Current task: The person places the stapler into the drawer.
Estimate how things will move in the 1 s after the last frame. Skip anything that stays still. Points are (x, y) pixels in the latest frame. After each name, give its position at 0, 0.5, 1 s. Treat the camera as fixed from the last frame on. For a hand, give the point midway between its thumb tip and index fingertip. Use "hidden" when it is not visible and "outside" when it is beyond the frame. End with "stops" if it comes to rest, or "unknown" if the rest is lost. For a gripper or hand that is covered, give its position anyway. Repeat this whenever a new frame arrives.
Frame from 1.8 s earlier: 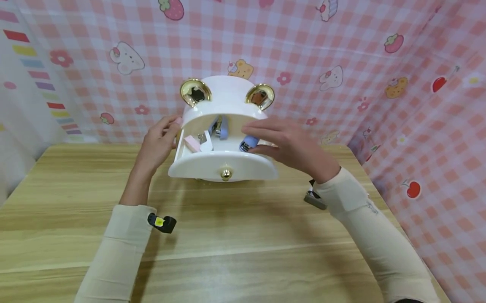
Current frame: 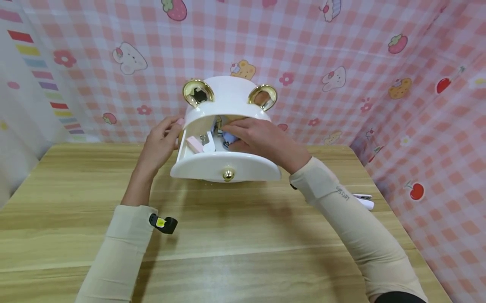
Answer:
right hand: (225, 140) (226, 139) (235, 139)

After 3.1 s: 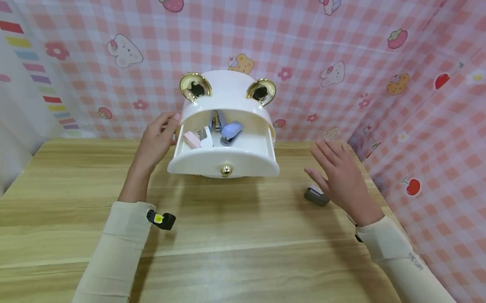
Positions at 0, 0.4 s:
right hand: (305, 159) (302, 181)

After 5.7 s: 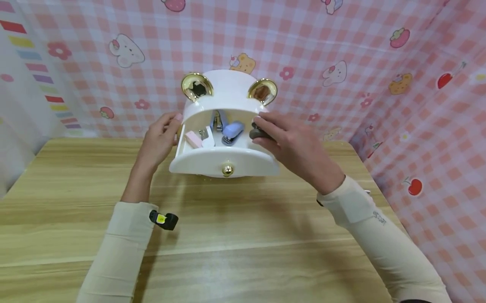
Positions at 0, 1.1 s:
dark gray mini stapler: (259, 132) (247, 137)
right hand: (253, 133) (239, 139)

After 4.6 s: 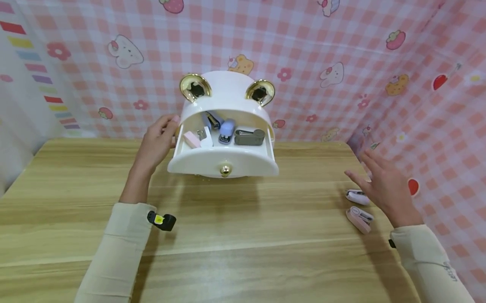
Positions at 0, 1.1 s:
right hand: (346, 163) (340, 185)

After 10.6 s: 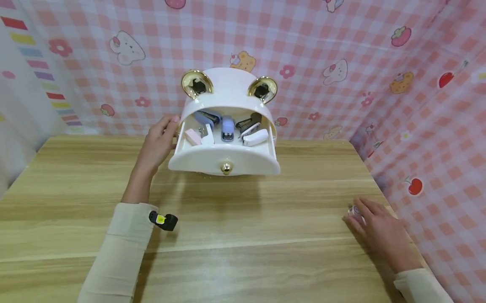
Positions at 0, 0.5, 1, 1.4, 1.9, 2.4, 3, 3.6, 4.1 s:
pink and white mini stapler: (355, 213) (354, 213) (355, 211) (355, 200) (348, 182) (336, 175) (305, 166) (278, 143) (254, 128)
right hand: (343, 206) (344, 206) (345, 203) (346, 192) (338, 176) (326, 171) (299, 164) (275, 144) (251, 129)

